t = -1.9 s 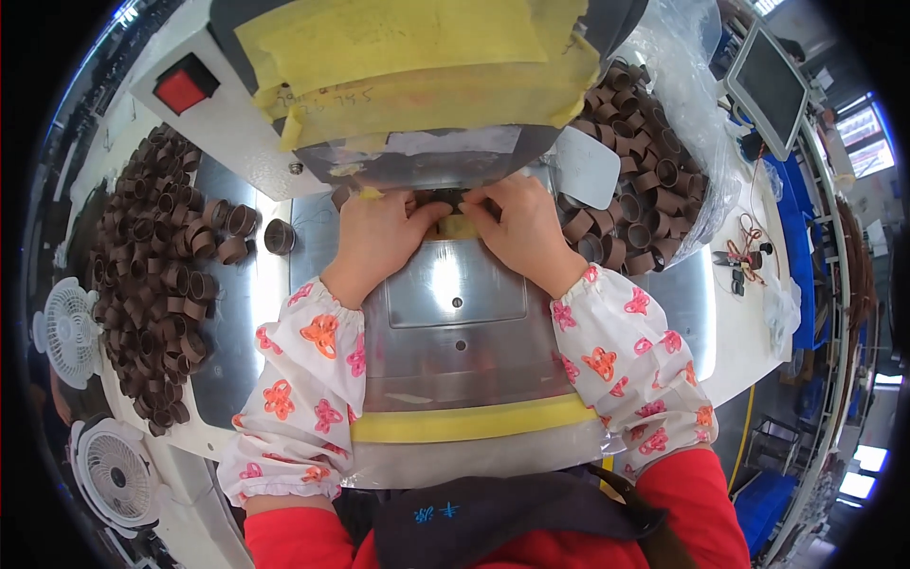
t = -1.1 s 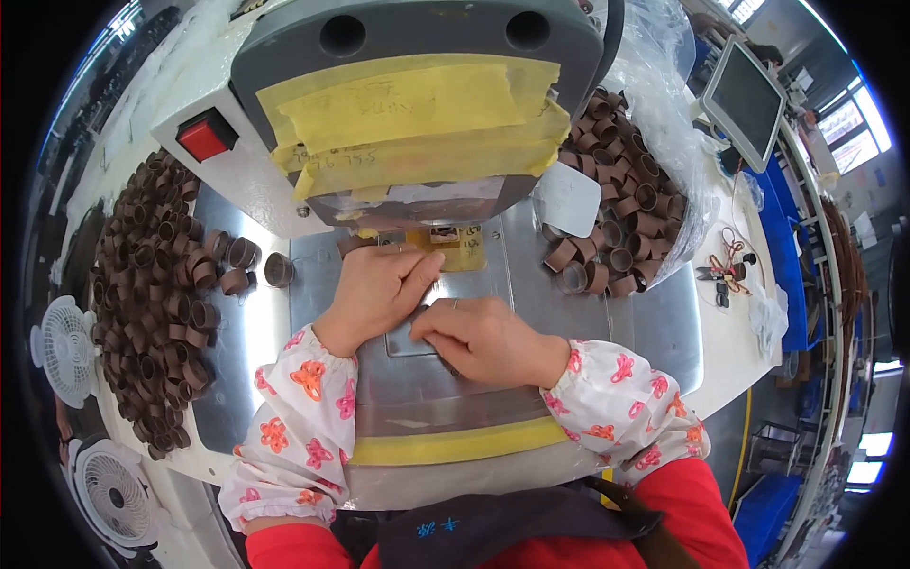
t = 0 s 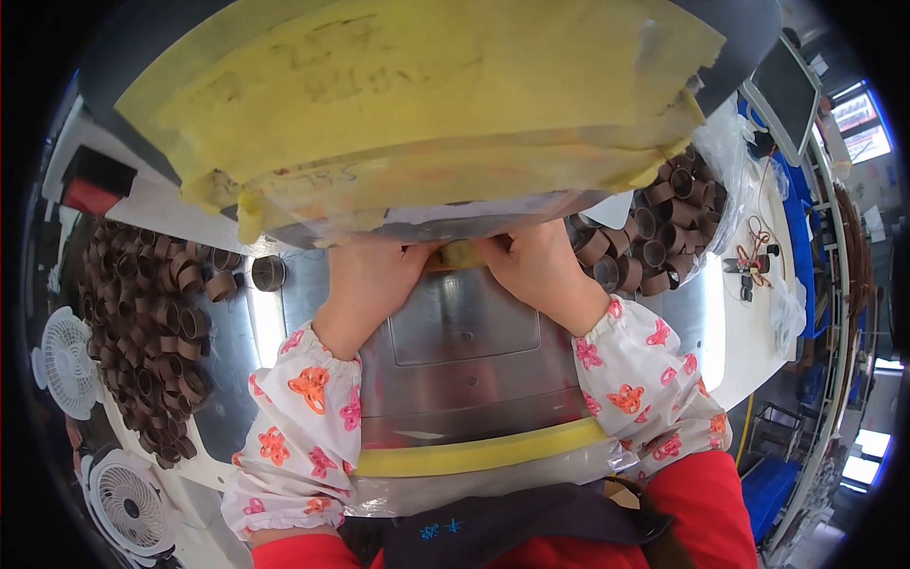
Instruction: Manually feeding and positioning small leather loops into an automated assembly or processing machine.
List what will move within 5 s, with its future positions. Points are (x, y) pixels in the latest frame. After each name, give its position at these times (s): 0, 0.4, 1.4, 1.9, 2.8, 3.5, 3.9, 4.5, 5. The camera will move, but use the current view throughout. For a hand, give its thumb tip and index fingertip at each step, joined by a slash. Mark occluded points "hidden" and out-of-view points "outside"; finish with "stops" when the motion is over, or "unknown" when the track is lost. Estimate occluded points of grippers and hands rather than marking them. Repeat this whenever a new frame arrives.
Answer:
brown leather loop: hidden hidden (445, 217) (322, 315) (318, 297) stops
brown leather loop: (267, 273) (267, 273) (267, 273) (267, 273) (218, 292) (194, 360) stops
left hand: (433, 238)/(430, 222) (439, 232)/(433, 218) (445, 221)/(426, 209) (343, 290)/(332, 277) (281, 281)/(266, 257) (351, 292)/(327, 251) (346, 293)/(323, 255) unknown
right hand: (483, 228)/(475, 219) (485, 226)/(484, 223) (479, 219)/(482, 214) (376, 285)/(382, 274) (451, 293)/(453, 284) (466, 282)/(471, 275) (473, 275)/(478, 269) unknown

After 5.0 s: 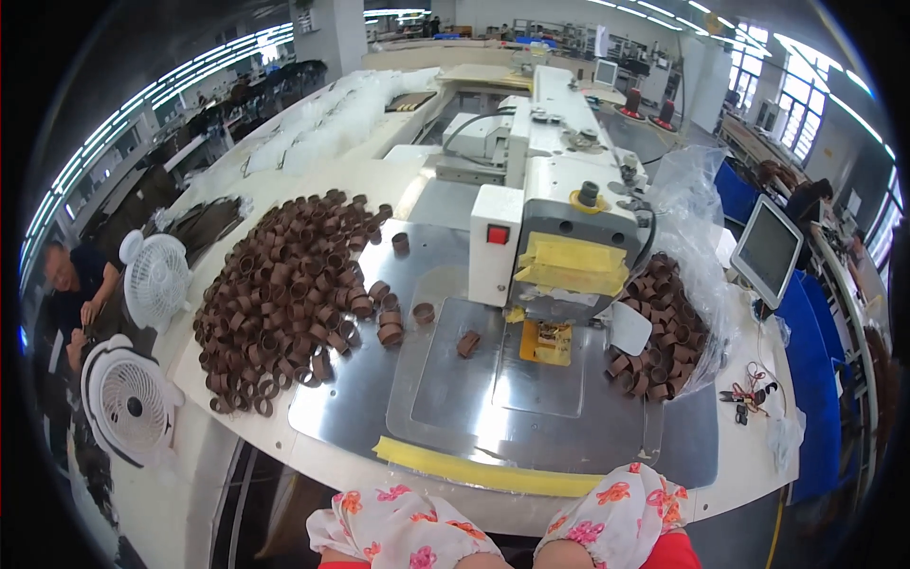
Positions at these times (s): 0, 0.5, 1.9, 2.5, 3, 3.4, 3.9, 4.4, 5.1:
brown leather loop: hidden hidden hidden hidden hidden hidden hidden (577, 351) (551, 359)
left hand: outside outside outside (488, 346)/(487, 321) (375, 317)/(383, 303) (421, 354)/(436, 315) (492, 345)/(499, 325) (534, 346)/(536, 339) (527, 341)/(526, 335)

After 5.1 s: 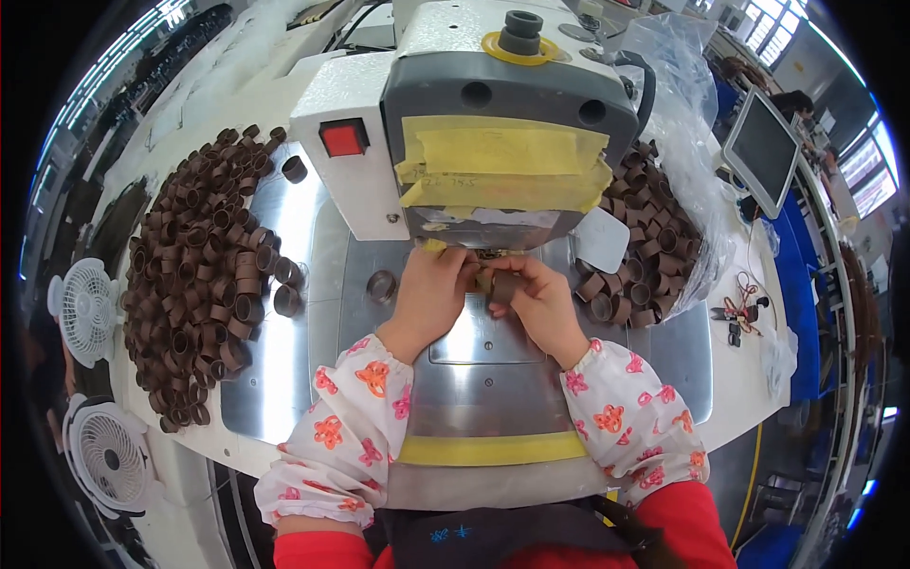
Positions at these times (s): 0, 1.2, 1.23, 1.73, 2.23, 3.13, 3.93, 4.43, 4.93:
brown leather loop: (503, 287) (519, 275) (519, 271) (483, 268) hidden hidden (482, 298) (483, 287) (483, 275)
left hand: (470, 267)/(468, 259) (500, 289)/(496, 271) (501, 288)/(498, 269) (479, 277)/(469, 265) (471, 276)/(468, 262) (473, 275)/(463, 265) (486, 309)/(466, 299) (476, 273)/(474, 285) (476, 283)/(470, 267)
right hand: (504, 290)/(493, 264) (520, 286)/(523, 272) (523, 286)/(526, 272) (505, 273)/(506, 270) (503, 270)/(500, 262) (500, 269)/(504, 271) (495, 294)/(505, 289) (464, 338)/(455, 326) (498, 284)/(495, 271)

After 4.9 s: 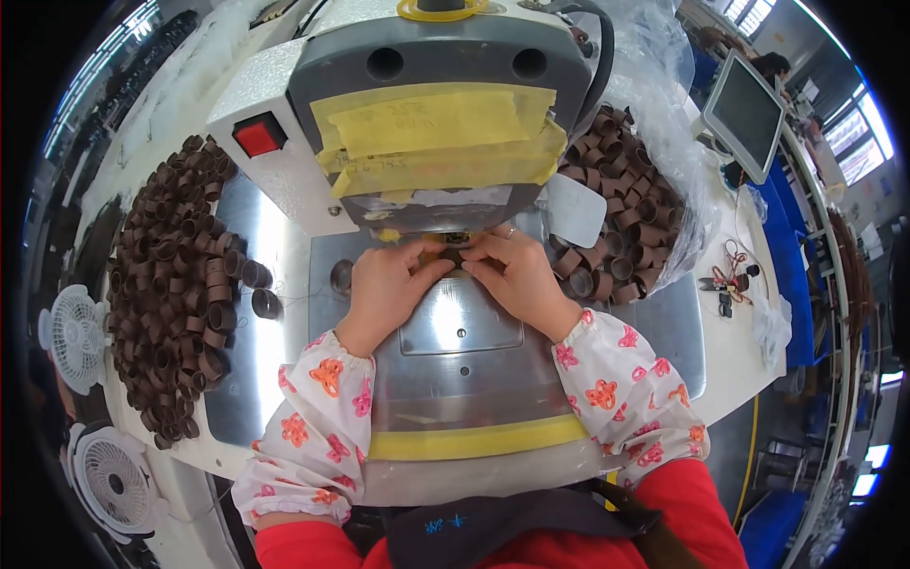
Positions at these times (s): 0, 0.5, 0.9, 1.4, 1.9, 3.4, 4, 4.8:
brown leather loop: (452, 256) (451, 253) (450, 251) (449, 248) (449, 239) (371, 246) stops
left hand: (446, 265)/(439, 249) (442, 258)/(426, 255) (440, 257)/(431, 238) (435, 256)/(419, 250) (440, 248)/(414, 252) (443, 260)/(443, 252) (444, 267)/(441, 248) (443, 254)/(428, 250)
right hand: (469, 264)/(464, 250) (472, 249)/(471, 243) (478, 247)/(480, 246) (470, 247)/(474, 249) (472, 245)/(475, 244) (474, 258)/(471, 248) (466, 269)/(469, 255) (473, 247)/(471, 244)

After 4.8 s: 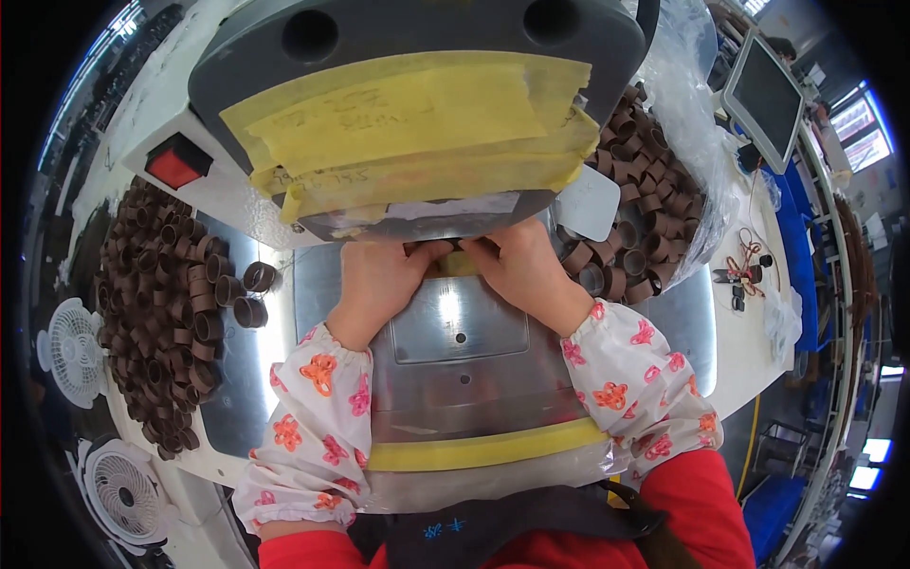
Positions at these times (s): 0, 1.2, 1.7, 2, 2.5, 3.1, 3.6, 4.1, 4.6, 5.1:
brown leather loop: (452, 243) (446, 241) (437, 241) (455, 243) (441, 248) (447, 261) (451, 247) hidden hidden hidden
left hand: (441, 247)/(425, 242) (439, 249)/(428, 229) (434, 248)/(424, 228) (455, 267)/(435, 252) (431, 250)/(437, 250) (431, 270)/(436, 252) (440, 253)/(413, 268) (435, 251)/(429, 244) (436, 245)/(431, 234) (434, 252)/(430, 232)
right hand: (474, 240)/(472, 236) (473, 240)/(478, 242) (470, 242)/(473, 242) (473, 255)/(478, 248) (456, 267)/(450, 258) (457, 280)/(455, 266) (476, 245)/(477, 240) (469, 240)/(472, 235) (473, 243)/(482, 235) (468, 245)/(476, 243)

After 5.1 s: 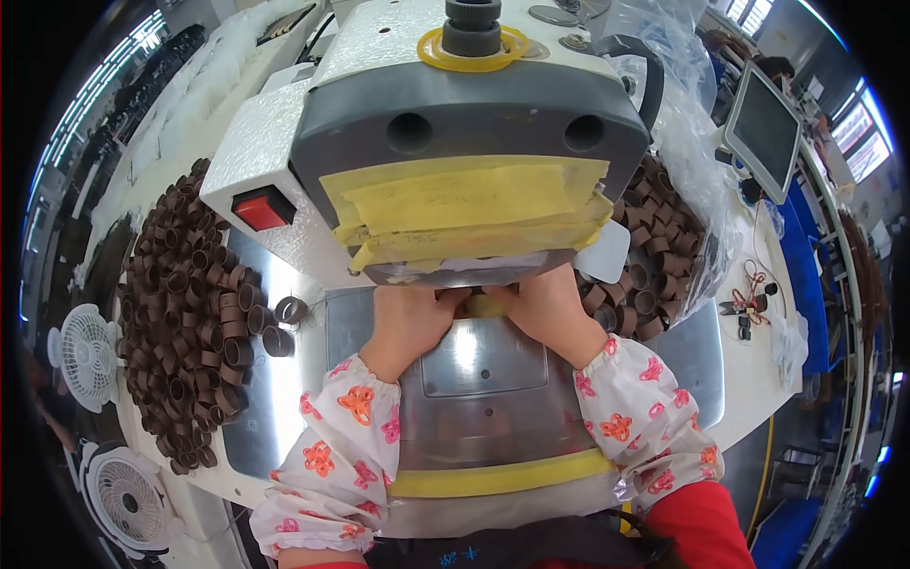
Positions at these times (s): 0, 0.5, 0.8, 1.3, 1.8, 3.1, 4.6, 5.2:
brown leather loop: hidden (464, 282) (443, 329) (447, 301) (447, 301) hidden hidden hidden
brown leather loop: hidden hidden hidden hidden (581, 270) (406, 395) (505, 294) (501, 299)
left hand: (458, 291)/(454, 272) (457, 286)/(442, 286) (436, 338)/(429, 317) (341, 283)/(321, 260) (292, 269)/(261, 247) (223, 286)/(189, 256) (462, 296)/(454, 284) (456, 293)/(453, 282)
right hand: (490, 284)/(498, 283) (491, 285)/(496, 279) (475, 336)/(482, 324) (655, 174)/(651, 163) (576, 280)/(584, 269) (415, 403)/(408, 388) (513, 297)/(508, 272) (503, 298)/(494, 273)

